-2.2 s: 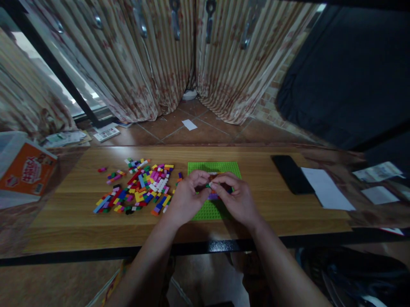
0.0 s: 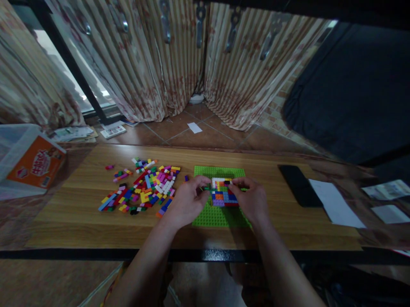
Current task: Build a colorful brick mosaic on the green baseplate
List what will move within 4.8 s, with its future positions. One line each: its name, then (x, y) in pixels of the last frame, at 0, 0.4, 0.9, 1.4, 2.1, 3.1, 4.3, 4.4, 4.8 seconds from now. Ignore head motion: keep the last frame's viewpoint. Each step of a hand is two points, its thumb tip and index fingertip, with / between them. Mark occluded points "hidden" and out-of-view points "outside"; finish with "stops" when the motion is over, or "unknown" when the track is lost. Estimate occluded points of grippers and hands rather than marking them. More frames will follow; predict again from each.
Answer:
small green brick: (207, 188) (207, 187) (208, 188) (208, 186) (208, 185) (210, 185) (215, 188) (215, 188) (235, 178)
small green brick: (204, 188) (204, 188) (205, 188) (206, 186) (205, 185) (207, 184) (212, 188) (213, 188) (199, 182)
left hand: (208, 192)/(213, 186) (208, 192)/(213, 186) (208, 192)/(213, 185) (208, 190)/(213, 185) (207, 189)/(211, 184) (212, 190)/(213, 185) (216, 193)/(217, 187) (216, 194)/(217, 188) (202, 187)/(205, 180)
right hand: (231, 184)/(231, 184) (235, 178)/(236, 179) (231, 180)/(234, 179) (230, 180)/(233, 179) (233, 181)/(233, 179) (234, 181)/(232, 178) (219, 190)/(214, 193) (219, 191)/(215, 194) (236, 180)/(233, 180)

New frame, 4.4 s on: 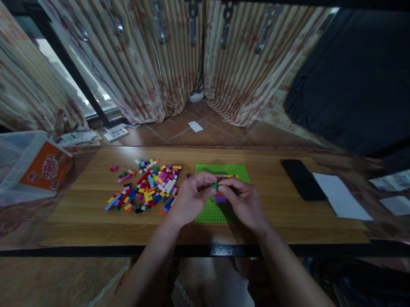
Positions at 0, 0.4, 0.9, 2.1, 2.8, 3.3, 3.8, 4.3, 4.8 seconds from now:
small green brick: (216, 185) (235, 174) (219, 179) (219, 179) (220, 182) hidden hidden hidden hidden
small green brick: (213, 185) (200, 180) (209, 187) (211, 189) (210, 183) (208, 179) (215, 178) (228, 178) (219, 179)
left hand: (217, 190)/(218, 184) (203, 184)/(206, 177) (209, 192)/(216, 181) (210, 194)/(218, 183) (211, 195)/(221, 183) (210, 185)/(212, 175) (215, 181)/(213, 175) (210, 182)/(211, 176) (211, 190)/(219, 182)
right hand: (220, 188)/(216, 190) (237, 177)/(234, 176) (220, 178)/(216, 179) (222, 178)/(220, 175) (219, 178)/(220, 175) (230, 173)/(227, 170) (219, 181)/(214, 181) (229, 176)/(228, 175) (222, 180)/(219, 180)

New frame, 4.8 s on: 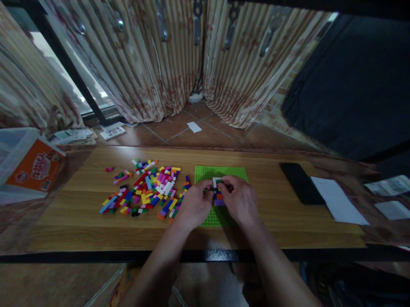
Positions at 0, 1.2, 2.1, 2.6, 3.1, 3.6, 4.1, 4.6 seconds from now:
small pale pink brick: hidden hidden hidden hidden hidden (186, 181) (215, 181) (225, 183)
left hand: (210, 193)/(219, 185) (209, 193)/(218, 190) (195, 188)/(203, 182) (172, 190)/(178, 192) (178, 196)/(183, 199) (186, 186)/(187, 185) (215, 189)/(215, 183) (206, 189)/(208, 175)
right hand: (222, 183)/(219, 182) (222, 177)/(222, 177) (226, 176)/(222, 178) (236, 175)/(231, 175) (235, 177)/(231, 176) (239, 176)/(233, 174) (218, 187)/(213, 185) (228, 181)/(226, 181)

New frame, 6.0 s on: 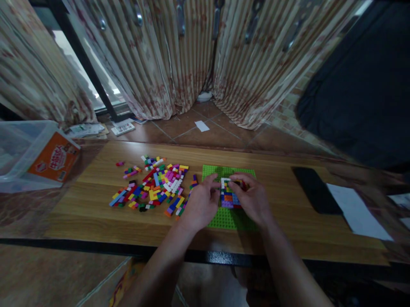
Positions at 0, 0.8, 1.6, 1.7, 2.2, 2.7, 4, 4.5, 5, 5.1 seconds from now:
left hand: (218, 193)/(221, 175) (219, 194)/(221, 176) (231, 195)/(231, 181) (232, 197)/(231, 183) (217, 182)/(216, 170) (174, 163)/(175, 158) (219, 196)/(219, 190) (223, 195)/(222, 192) (220, 195)/(217, 191) (219, 195)/(217, 191)
right hand: (231, 182)/(229, 180) (229, 182)/(226, 178) (252, 173)/(244, 176) (253, 173)/(245, 177) (255, 176)/(248, 177) (194, 225)/(191, 216) (219, 201)/(220, 189) (222, 194)/(219, 188) (217, 193)/(216, 188) (217, 192)/(215, 188)

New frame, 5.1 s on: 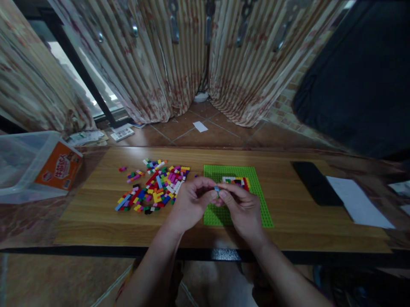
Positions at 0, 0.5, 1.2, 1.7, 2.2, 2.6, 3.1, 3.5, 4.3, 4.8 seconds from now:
light blue brick: (217, 188) (215, 188) (176, 169) (167, 172) (170, 173) (181, 175) (200, 186) (245, 177) (234, 181) (232, 182)
left hand: (222, 194)/(219, 190) (222, 190)/(219, 188) (177, 170)/(176, 165) (174, 173)/(172, 168) (175, 176)/(175, 167) (186, 178)/(184, 170) (203, 188)/(200, 176) (217, 192)/(218, 182) (219, 192)/(221, 185) (219, 192)/(221, 185)
right hand: (219, 191)/(217, 187) (220, 190)/(217, 185) (189, 194)/(181, 193) (186, 188)/(181, 188) (191, 184)/(184, 183) (193, 184)/(186, 184) (202, 189)/(196, 185) (249, 180)/(244, 175) (237, 182)/(231, 178) (239, 176)/(236, 173)

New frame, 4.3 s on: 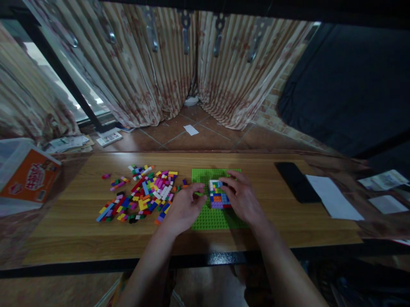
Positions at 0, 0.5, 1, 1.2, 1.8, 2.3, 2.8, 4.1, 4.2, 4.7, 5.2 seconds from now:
small red brick: hidden hidden hidden hidden hidden hidden (198, 195) (244, 181) (241, 182) stops
tiny pale blue brick: hidden hidden hidden hidden hidden hidden (196, 199) (212, 191) (210, 192) (205, 188) (223, 186)
left hand: (206, 196)/(208, 189) (205, 197)/(208, 189) (203, 197)/(206, 190) (194, 193)/(199, 188) (175, 204)/(179, 205) (175, 212)/(178, 212) (195, 199)/(196, 207) (212, 190)/(211, 193) (211, 190)/(211, 192) (206, 191)/(210, 186) (222, 188)/(226, 186)
right hand: (224, 186)/(218, 182) (226, 179)/(224, 176) (220, 180)/(220, 180) (220, 181)/(219, 181) (227, 179)/(226, 176) (233, 178)/(229, 174) (201, 199)/(196, 196) (245, 184)/(242, 183) (242, 184)/(239, 184) (240, 184)/(235, 184) (244, 184)/(238, 183)

